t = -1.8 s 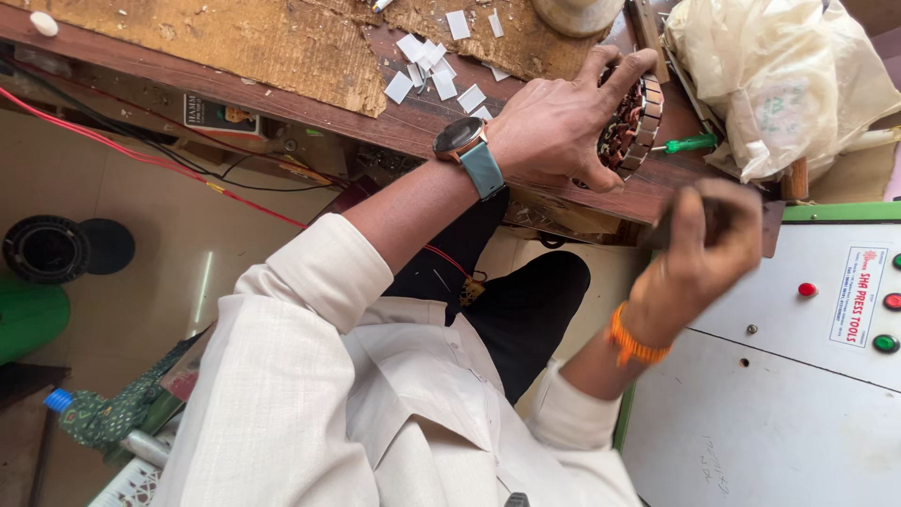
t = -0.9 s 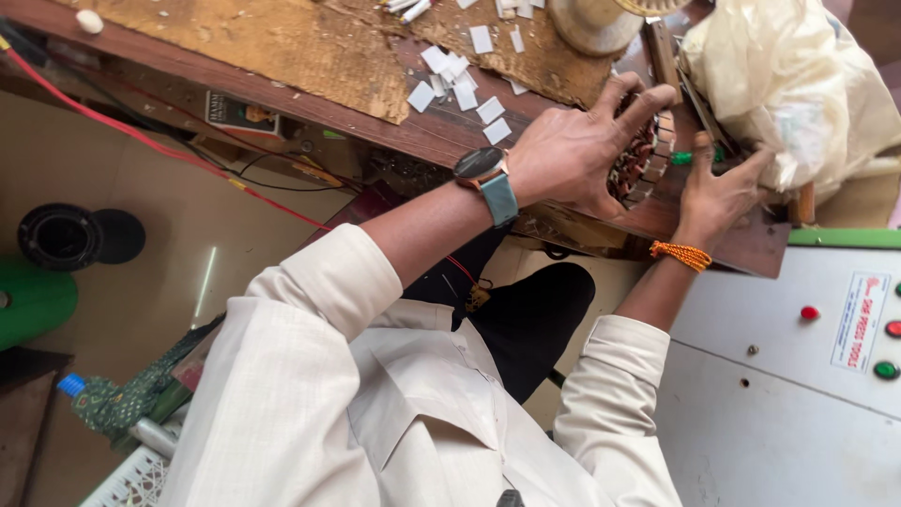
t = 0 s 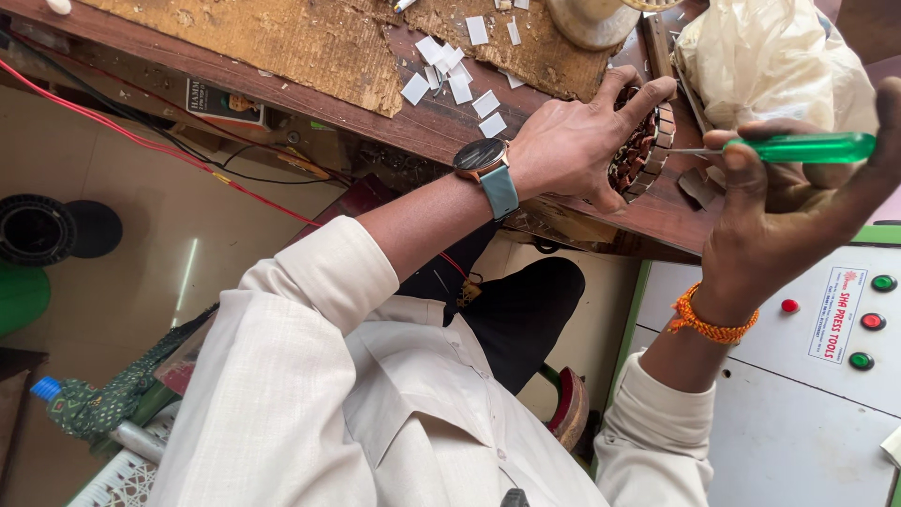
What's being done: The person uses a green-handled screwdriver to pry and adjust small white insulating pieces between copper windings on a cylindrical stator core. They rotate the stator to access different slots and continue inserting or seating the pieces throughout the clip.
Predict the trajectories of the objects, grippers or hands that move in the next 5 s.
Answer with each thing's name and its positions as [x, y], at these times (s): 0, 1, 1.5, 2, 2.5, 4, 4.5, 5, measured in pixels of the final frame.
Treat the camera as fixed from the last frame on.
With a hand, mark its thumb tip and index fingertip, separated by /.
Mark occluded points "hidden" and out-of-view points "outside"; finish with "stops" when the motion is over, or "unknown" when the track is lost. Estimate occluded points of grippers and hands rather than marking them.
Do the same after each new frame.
copper-wound stator core: [642, 142] [648, 145] [650, 143] [669, 135] [649, 145] [640, 134] [638, 136] [641, 142]
green-handled screwdriver: [771, 148] [743, 95] [734, 82] [788, 137] [700, 97] [664, 237] [651, 230] [701, 196]
left hand: [603, 207]/[668, 76] [610, 210]/[674, 79] [605, 206]/[678, 86] [630, 196]/[683, 59] [620, 190]/[675, 60] [628, 201]/[653, 63] [624, 208]/[654, 68] [604, 204]/[663, 83]
right hand: [731, 174]/[874, 141] [701, 112]/[791, 38] [723, 99]/[792, 31] [756, 148]/[864, 96] [674, 110]/[735, 60] [649, 218]/[670, 229] [632, 203]/[654, 216] [672, 175]/[699, 176]

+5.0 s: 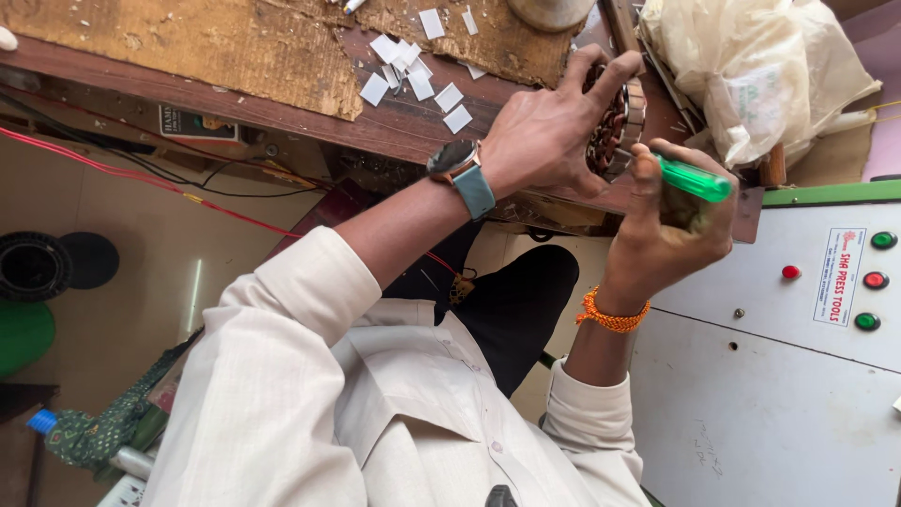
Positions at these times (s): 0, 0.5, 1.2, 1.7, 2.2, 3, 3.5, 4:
copper-wound stator core: [617, 121] [622, 102] [635, 122] [628, 117] [630, 120] [640, 126] [643, 111] [642, 109]
green-handled screwdriver: [670, 170] [715, 184] [684, 196] [684, 198] [667, 194] [731, 143] [713, 201] [689, 206]
left hand: [587, 187]/[632, 59] [613, 173]/[628, 33] [599, 186]/[664, 57] [594, 183]/[645, 51] [604, 193]/[655, 51] [596, 195]/[667, 66] [609, 181]/[655, 40] [619, 182]/[655, 38]
right hand: [645, 152]/[673, 151] [707, 171]/[729, 168] [669, 187]/[699, 189] [667, 190]/[699, 191] [647, 168]/[671, 171] [717, 123]/[744, 120] [707, 188]/[735, 188] [682, 192]/[706, 197]

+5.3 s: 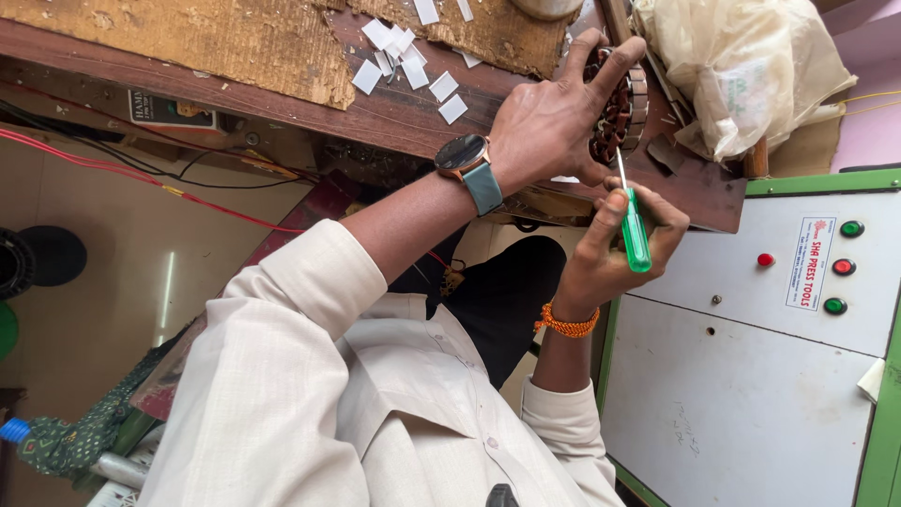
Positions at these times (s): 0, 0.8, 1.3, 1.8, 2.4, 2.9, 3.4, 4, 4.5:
copper-wound stator core: [619, 106] [609, 108] [607, 109] [597, 99] [614, 98] [611, 84] [613, 97] [605, 138] [618, 141]
green-handled screwdriver: [629, 213] [670, 211] [662, 213] [659, 216] [683, 228] [582, 209] [650, 212] [694, 274] [686, 222]
left hand: [605, 185]/[638, 38] [586, 168]/[630, 37] [580, 169]/[630, 40] [568, 172]/[639, 44] [608, 160]/[631, 18] [604, 150]/outside [611, 163]/[624, 30] [599, 196]/[624, 65] [624, 207]/[620, 60]
right hand: [623, 190]/[638, 195] [670, 208]/[672, 194] [664, 208]/[660, 190] [663, 214]/[654, 192] [692, 238]/[683, 207] [571, 197]/[576, 185] [686, 224]/[662, 198] [715, 291]/[696, 263] [687, 217]/[694, 201]

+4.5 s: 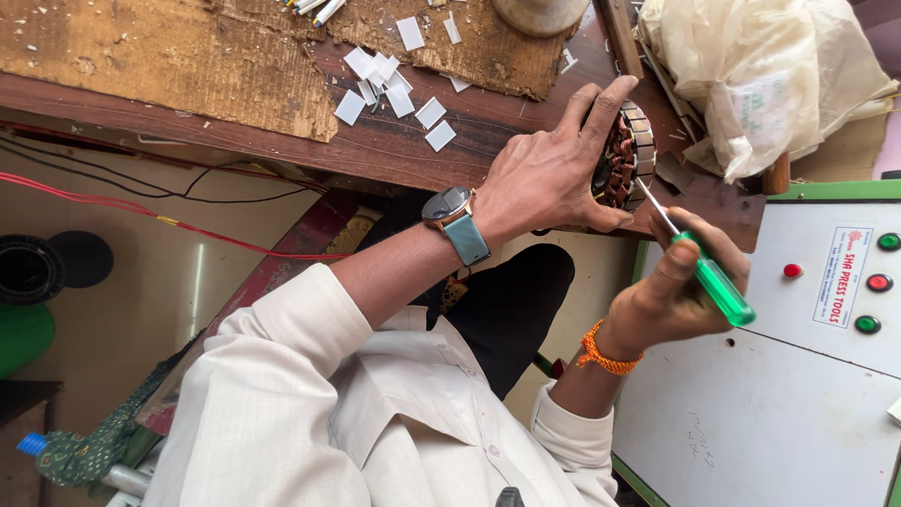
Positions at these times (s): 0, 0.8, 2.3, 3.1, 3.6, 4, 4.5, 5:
copper-wound stator core: [624, 156] [629, 155] [640, 152] [632, 141] stops
green-handled screwdriver: [690, 251] [658, 247] [789, 224] [733, 224] [709, 230] [700, 229] [675, 230] [670, 236]
left hand: [630, 225]/[625, 72] [617, 226]/[621, 85] [630, 218]/[637, 75] [614, 204]/[637, 63] [612, 210]/[628, 62] [616, 211]/[631, 63] [617, 211]/[625, 65] [603, 189]/[626, 60]
right hand: [688, 249]/[700, 226] [649, 221]/[663, 213] [789, 205]/[785, 189] [749, 219]/[735, 200] [704, 211]/[714, 204] [690, 205]/[704, 201] [672, 203]/[682, 205] [664, 214]/[675, 210]

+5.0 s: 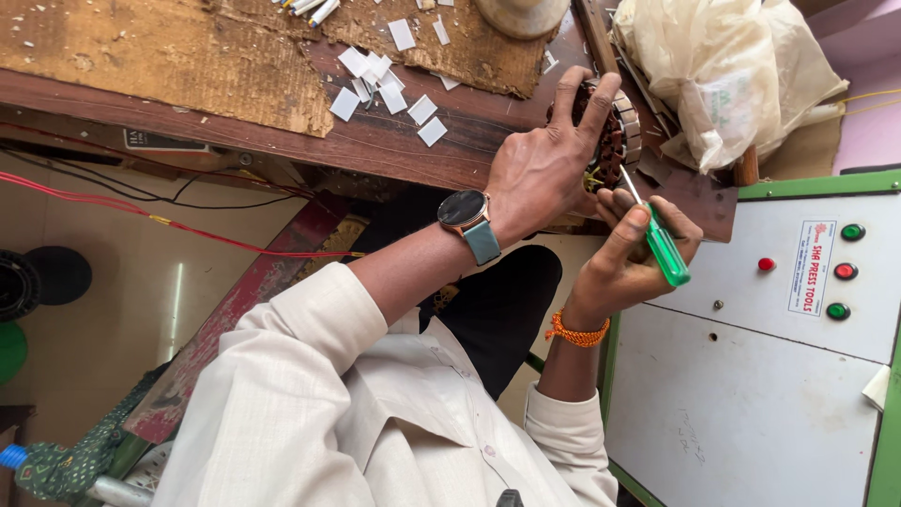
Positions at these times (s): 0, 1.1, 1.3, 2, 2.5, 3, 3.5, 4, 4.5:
copper-wound stator core: [611, 135] [612, 134] [611, 134] [613, 133] [609, 133] [609, 132] [594, 105] [589, 140] [599, 140]
green-handled screwdriver: [652, 227] [668, 243] [661, 241] [637, 240] [641, 237] [632, 241] [636, 249] [644, 273] [632, 260]
left hand: [586, 189]/[602, 64] [598, 207]/[605, 65] [602, 209]/[608, 62] [609, 212]/[605, 63] [602, 212]/[600, 65] [601, 205]/[603, 60] [607, 150]/[593, 17] [606, 165]/[589, 65] [603, 180]/[607, 59]
right hand: [645, 206]/[655, 203] [668, 235]/[668, 221] [659, 231]/[660, 216] [628, 220]/[639, 211] [640, 215]/[645, 207] [627, 224]/[635, 213] [650, 246]/[640, 234] [658, 267]/[645, 260] [646, 254]/[633, 246]

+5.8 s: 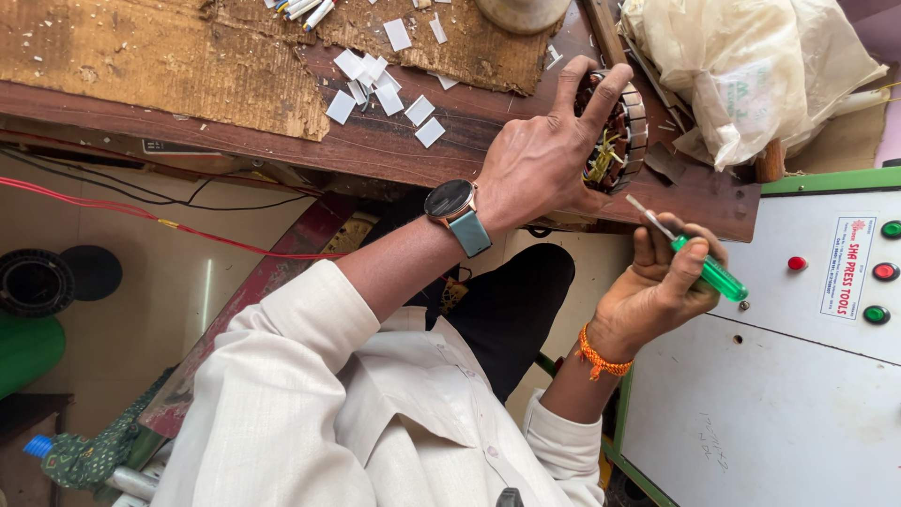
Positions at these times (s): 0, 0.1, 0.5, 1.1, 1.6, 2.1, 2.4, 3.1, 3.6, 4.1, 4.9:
copper-wound stator core: [614, 134] [615, 133] [615, 133] [616, 130] [610, 137] [602, 131] [595, 121] [548, 101] [565, 138] [582, 150] [588, 152]
green-handled screwdriver: [684, 248] [686, 241] [658, 237] [613, 239] [669, 254] [655, 251] [653, 243] [661, 263] [658, 229] [715, 204] [708, 154]
left hand: [611, 211]/[618, 63] [600, 207]/[618, 67] [616, 214]/[623, 66] [605, 211]/[622, 61] [585, 208]/[631, 71] [579, 180]/[624, 62] [578, 182]/[617, 50] [520, 165]/[580, 31] [528, 198]/[599, 78] [547, 211]/[614, 91] [566, 213]/[623, 91]
right hand: [704, 242]/[688, 231] [701, 237]/[691, 222] [650, 218]/[667, 209] [603, 225]/[622, 216] [679, 252]/[684, 240] [662, 247]/[664, 237] [663, 239]/[664, 226] [669, 258]/[664, 239] [662, 216]/[661, 207] [728, 205]/[781, 172] [678, 138]/[694, 112]

